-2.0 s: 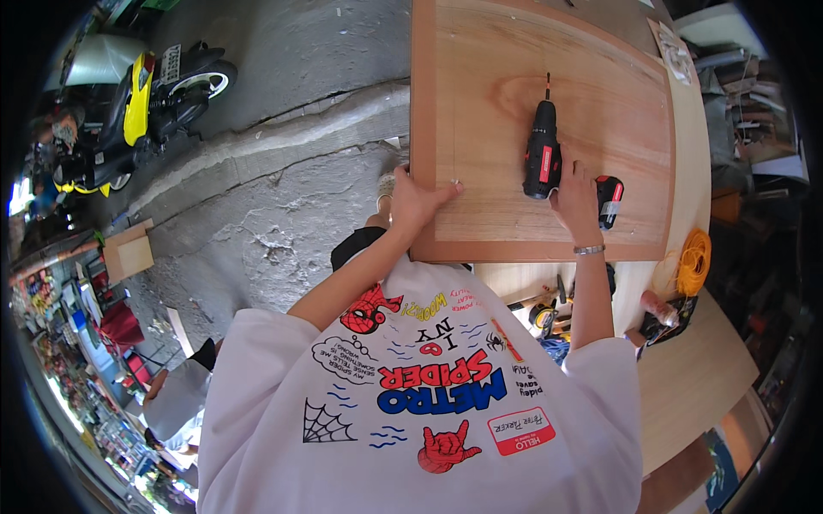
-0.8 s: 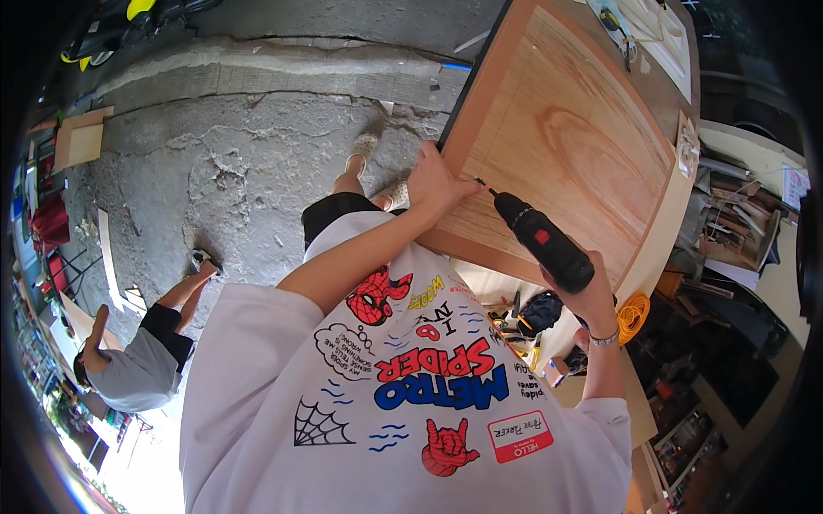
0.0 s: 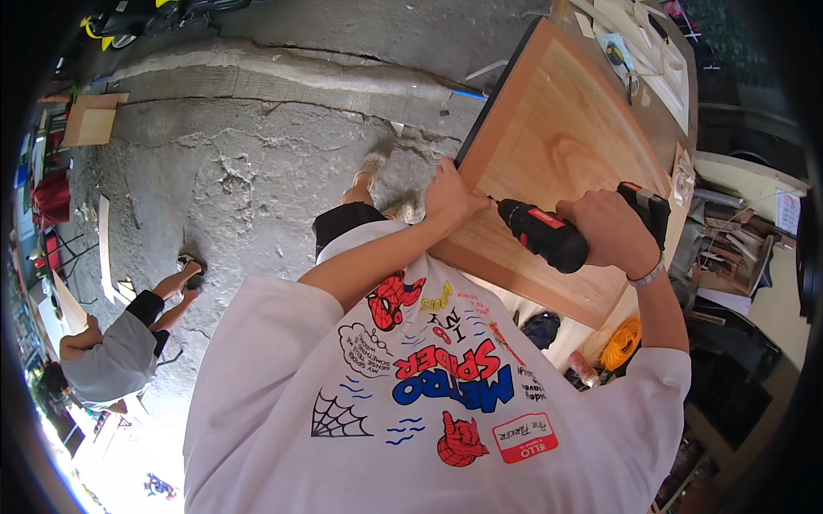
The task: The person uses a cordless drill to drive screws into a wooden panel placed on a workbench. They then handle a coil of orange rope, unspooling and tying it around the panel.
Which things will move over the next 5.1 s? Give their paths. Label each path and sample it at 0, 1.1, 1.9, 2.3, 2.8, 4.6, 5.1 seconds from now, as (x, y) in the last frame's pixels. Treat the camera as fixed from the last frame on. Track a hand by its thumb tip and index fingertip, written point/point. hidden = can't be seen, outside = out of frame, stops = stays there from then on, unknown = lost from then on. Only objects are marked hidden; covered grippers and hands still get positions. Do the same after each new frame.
black and red cordless drill: (553, 234) (538, 338) (491, 349) stops
framed wooden panel: (559, 173) (554, 190) (556, 185) (538, 179) (627, 175) (545, 218) (554, 227)
left hand: (489, 203)/(450, 167) (456, 151)/(449, 156) (457, 115)/(448, 123) (453, 108)/(446, 119) outside/(516, 2) (651, 235)/(647, 221) (641, 250)/(638, 242)
right hand: (571, 243)/(572, 227) (511, 337)/(540, 352) (584, 327)/(584, 335) (620, 279)/(606, 289) (655, 326)/(640, 321) (455, 211)/(442, 217) (527, 181)/(506, 189)

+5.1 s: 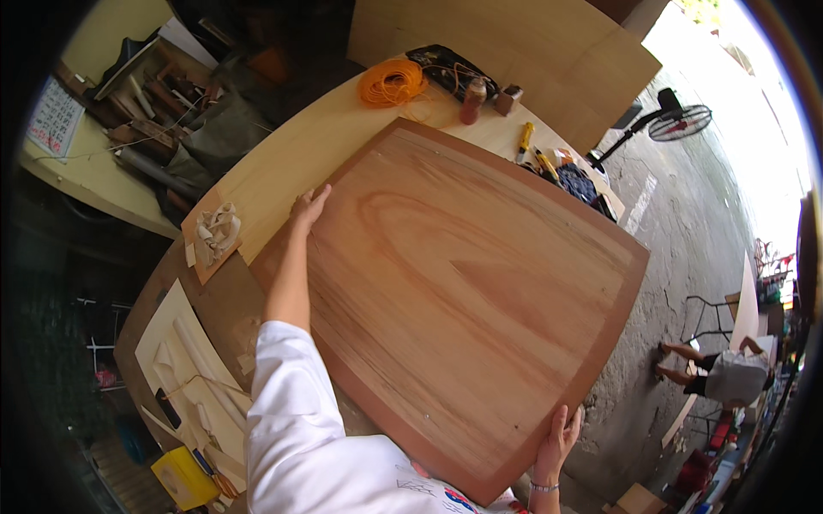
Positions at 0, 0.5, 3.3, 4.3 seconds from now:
framed wooden panel: (457, 289) (451, 292) (425, 299) (425, 299)
left hand: (327, 184)/(314, 188) (307, 411)/(293, 401) (585, 275)/(579, 273) (581, 274)/(576, 274)
right hand: (565, 406)/(564, 395) (573, 390)/(537, 377) (689, 120)/(679, 108) (563, 179)/(560, 176)

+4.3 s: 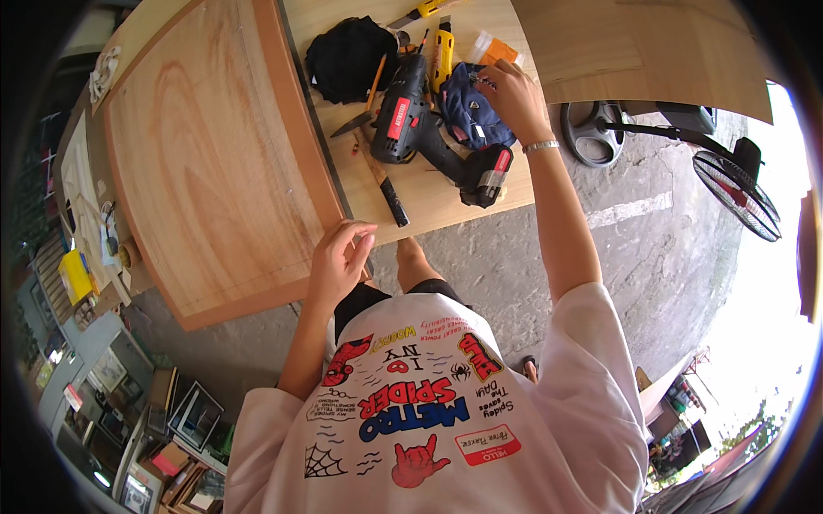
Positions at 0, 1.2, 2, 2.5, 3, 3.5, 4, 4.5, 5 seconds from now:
black and red cordless drill: (414, 126) (414, 126) (414, 126) (414, 126) (414, 126) (414, 126) (414, 126) (425, 113) (474, 83)
small metal screw: hidden hidden (353, 278) (272, 312) (250, 328) (252, 313) (268, 292) hidden hidden
left hand: (371, 235)/(370, 228) (489, 103)/(487, 99) (347, 270)/(352, 270) (270, 309)/(277, 305) (252, 326)/(253, 319) (252, 312)/(249, 308) (263, 292)/(267, 286) (270, 296)/(269, 291) (233, 317)/(235, 314)
right hand: (484, 83)/(483, 78) (555, 194)/(553, 188) (357, 286)/(346, 278) (274, 322)/(268, 317) (249, 335)/(244, 331) (253, 318)/(249, 312) (272, 296)/(273, 290) (433, 157)/(440, 116) (468, 115)/(492, 76)

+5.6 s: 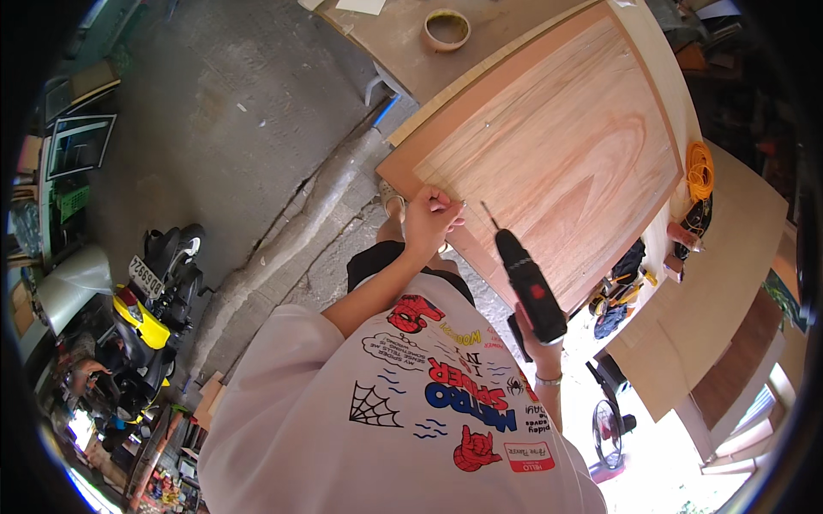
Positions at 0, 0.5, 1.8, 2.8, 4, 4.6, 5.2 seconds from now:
black and red cordless drill: (530, 289) (526, 285) (509, 251) (499, 249) (631, 285) stops
left hand: (461, 206)/(447, 204) (467, 207)/(450, 210) (468, 186)/(485, 188) (470, 197)/(480, 201) (437, 206)/(444, 192) (555, 242)/(592, 197) (558, 248)/(592, 201)
right hand: (518, 313)/(530, 301) (512, 312)/(521, 299) (520, 271)/(530, 251) (511, 268)/(526, 249) (611, 296)/(633, 293) (687, 197)/(696, 207) (695, 182)/(691, 185)

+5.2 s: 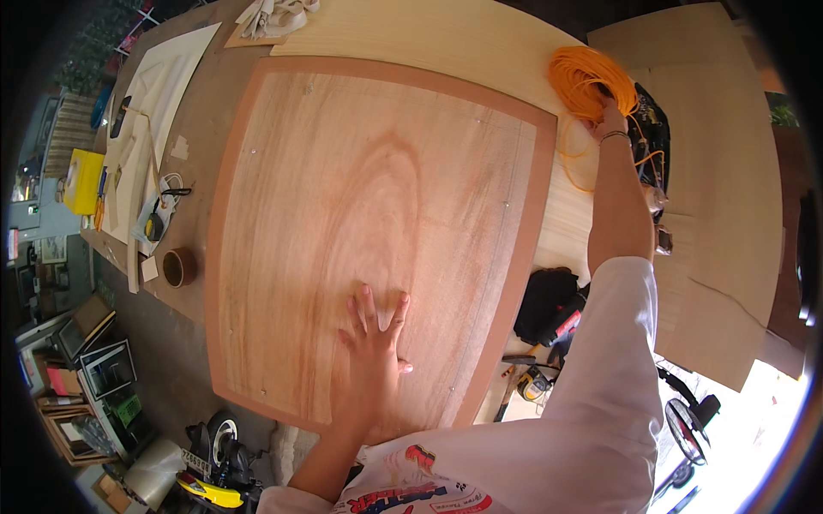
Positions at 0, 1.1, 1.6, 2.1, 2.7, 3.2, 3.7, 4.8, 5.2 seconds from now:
coil of orange rope: (592, 84) (321, 349) (304, 333) (280, 317) (264, 333) (283, 365) (292, 396) (288, 372) (260, 397)
left hand: (408, 368)/(407, 296) (287, 392)/(260, 317) (285, 334)/(243, 290) (253, 301)/(242, 266) (231, 355)/(217, 327) (252, 382)/(234, 350) (277, 399)/(244, 368) unknown
right hand: (601, 90)/(602, 98) (391, 401)/(392, 355) (441, 383)/(448, 369) (442, 414)/(425, 394) (343, 398)/(337, 390) (404, 380)/(393, 375) (450, 426)/(453, 409) (344, 373)/(325, 368) (299, 406)/(279, 397)

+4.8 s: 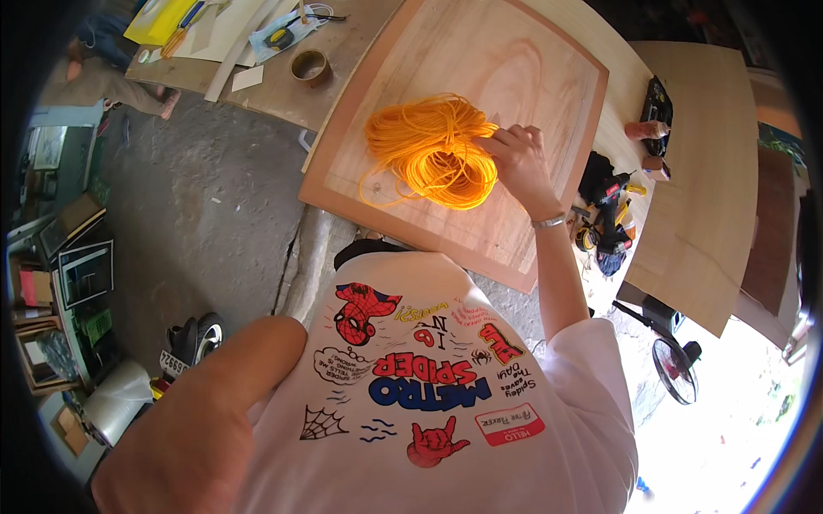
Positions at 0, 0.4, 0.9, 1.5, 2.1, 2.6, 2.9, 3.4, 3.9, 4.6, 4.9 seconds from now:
coil of orange rope: (433, 152) (431, 145) (435, 143) (453, 143) (411, 153) (410, 156) (422, 160) (415, 154) (408, 160) (411, 150) (405, 174)
right hand: (500, 147)/(488, 139) (489, 141)/(482, 124) (388, 167)/(382, 168) (437, 255)/(441, 258) (472, 247)/(471, 233) (521, 248)/(514, 239) (500, 251)/(495, 245) (520, 262)/(526, 253) (453, 190)/(455, 191) (455, 197)/(460, 195) (448, 202)/(446, 197)

